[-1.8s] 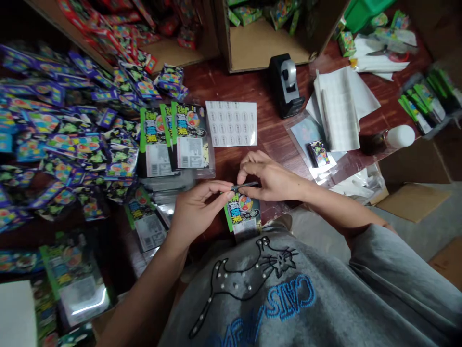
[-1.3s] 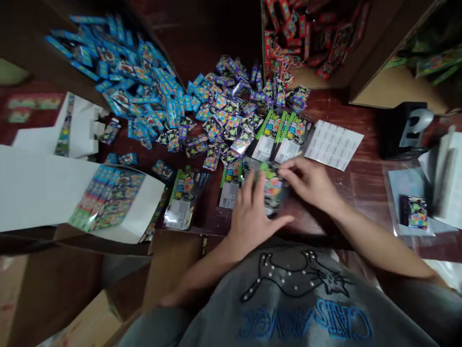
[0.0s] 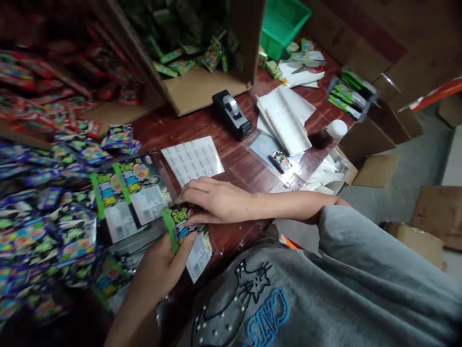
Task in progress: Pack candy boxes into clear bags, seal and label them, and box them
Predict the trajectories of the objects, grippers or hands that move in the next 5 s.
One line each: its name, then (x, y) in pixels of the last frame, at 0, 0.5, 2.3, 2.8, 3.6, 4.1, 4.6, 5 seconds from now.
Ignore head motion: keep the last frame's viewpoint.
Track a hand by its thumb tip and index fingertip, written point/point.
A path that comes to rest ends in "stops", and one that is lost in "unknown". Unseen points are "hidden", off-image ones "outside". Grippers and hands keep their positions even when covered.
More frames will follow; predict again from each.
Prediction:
clear bag with green and black printed card: (188, 239) (199, 229) (222, 212) (222, 212) (225, 210) (232, 215) (232, 216) (230, 219)
purple candy box: (280, 162) (280, 162) (266, 186) (266, 177) (266, 173) (265, 205) (260, 195) (248, 199)
blue candy box: hidden hidden hidden (249, 196) (255, 172) (257, 209) (252, 200) hidden
left hand: (196, 234)/(194, 228) (204, 226)/(199, 220) unknown
right hand: (183, 224)/(179, 206) (202, 214)/(199, 207) (262, 199)/(259, 173) (268, 189)/(250, 162) (259, 190)/(254, 164) (262, 220)/(245, 198) (258, 213)/(242, 191) (253, 217)/(241, 188)

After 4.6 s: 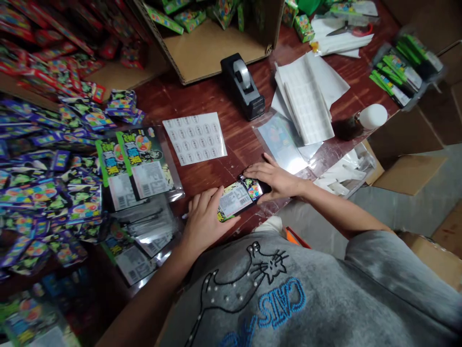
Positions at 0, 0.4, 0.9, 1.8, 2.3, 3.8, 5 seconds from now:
clear bag with green and black printed card: (231, 201) (229, 205) (216, 213) (216, 213) (216, 213) (225, 207) (220, 197)
purple candy box: (263, 185) (248, 188) hidden hidden hidden hidden hidden
red candy box: hidden hidden hidden (230, 172) (250, 159) (244, 189) hidden
green candy box: hidden hidden hidden (266, 143) (279, 172) (254, 184) (242, 160)
left hand: (235, 214)/(226, 187) (235, 216)/(224, 189) (145, 85)/(131, 73) (226, 157)/(227, 158) (251, 164)/(246, 152) (222, 223)/(217, 195) (223, 211)/(209, 181)
right hand: (258, 204)/(244, 178) (252, 208)/(242, 175) (218, 67)/(221, 16) (255, 163)/(250, 117) (276, 187)/(278, 149) (265, 197)/(241, 172) (250, 180)/(227, 154)

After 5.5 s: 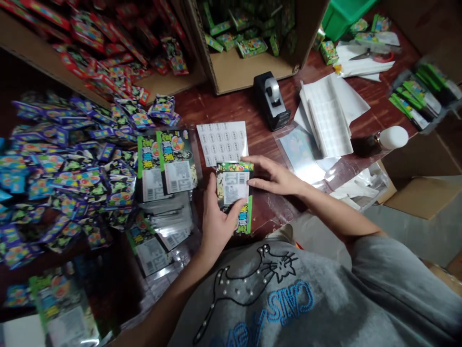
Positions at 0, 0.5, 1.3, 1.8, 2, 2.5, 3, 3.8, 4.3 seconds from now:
clear bag with green and black printed card: (235, 198) (227, 217) (220, 222) (227, 217) (230, 210) (231, 205) (230, 208) (200, 189) (236, 220)
blue candy box: hidden hidden hidden hidden hidden hidden hidden (256, 178) (225, 182)
left hand: (241, 201)/(213, 174) (216, 208)/(205, 193) (204, 197)/(202, 197) (214, 194)/(213, 195) (221, 186)/(219, 188) (225, 182)/(222, 184) (224, 189)/(222, 187) (176, 192)/(149, 166) (223, 215)/(208, 200)
right hand: (251, 185)/(239, 158) (235, 195)/(231, 177) (214, 193)/(219, 190) (224, 159)/(218, 155) (221, 124)/(214, 115) (217, 147)/(223, 151) (227, 182)/(214, 167) (248, 187)/(260, 145) (244, 201)/(243, 156)

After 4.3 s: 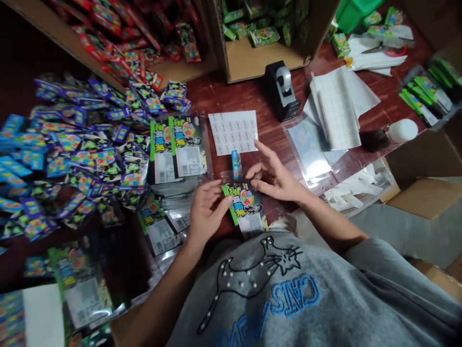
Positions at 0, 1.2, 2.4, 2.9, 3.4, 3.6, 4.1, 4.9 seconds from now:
clear bag with green and black printed card: (244, 204) (248, 197) (250, 208) (250, 212) (268, 221) (275, 225) (258, 237) (80, 316)
blue candy box: (236, 165) (237, 175) hidden hidden hidden hidden hidden hidden
left hand: (231, 199)/(217, 185) (236, 197)/(223, 180) (237, 189)/(233, 189) (241, 191)/(240, 186) unknown
right hand: (253, 185)/(254, 141) (247, 170)/(228, 151) (254, 186)/(256, 147) (253, 192)/(249, 153) outside (311, 195)/(306, 189) (262, 208)/(267, 197) (63, 251)/(81, 239)

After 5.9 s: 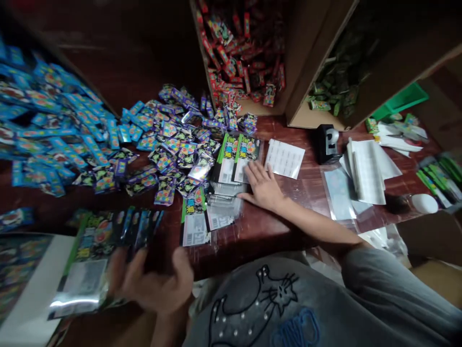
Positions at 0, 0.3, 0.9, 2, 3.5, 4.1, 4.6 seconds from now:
clear bag with green and black printed card: (247, 159) (232, 185) (257, 216) (262, 211) (266, 209) stops
blue candy box: hidden hidden hidden hidden (229, 145) (303, 213) (299, 197)
purple candy box: hidden hidden hidden hidden (287, 165) (316, 209) (319, 214)
left hand: (190, 240)/(166, 229) (238, 169)/(232, 169) (261, 216)/(268, 208) (264, 209)/(256, 201) (243, 150)/(246, 136) (292, 221)/(315, 196) (306, 200)/(292, 190)
right hand: (238, 194)/(244, 168) (258, 217)/(244, 213) (266, 206)/(269, 192) (271, 196)/(269, 204) (290, 155)/(282, 154) (326, 221)/(315, 200) (314, 226)/(312, 197)

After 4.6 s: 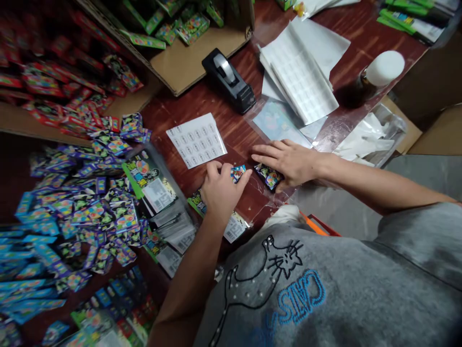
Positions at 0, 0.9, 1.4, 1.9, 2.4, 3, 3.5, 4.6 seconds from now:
purple candy box: (269, 174) (253, 171) stops
green candy box: hidden (146, 6) (159, 5) (306, 158) (307, 166) (259, 168) (249, 169) (303, 161)
left hand: (246, 172)/(231, 168) (119, 86)/(92, 72) (150, 86)/(105, 74) unknown
right hand: (269, 191)/(251, 162) (183, 50)/(169, 10) (172, 36)/(171, 4) (275, 121)/(278, 111) (317, 173)/(308, 158) (269, 155)/(268, 152) (250, 155)/(254, 155) (300, 184)/(286, 153)

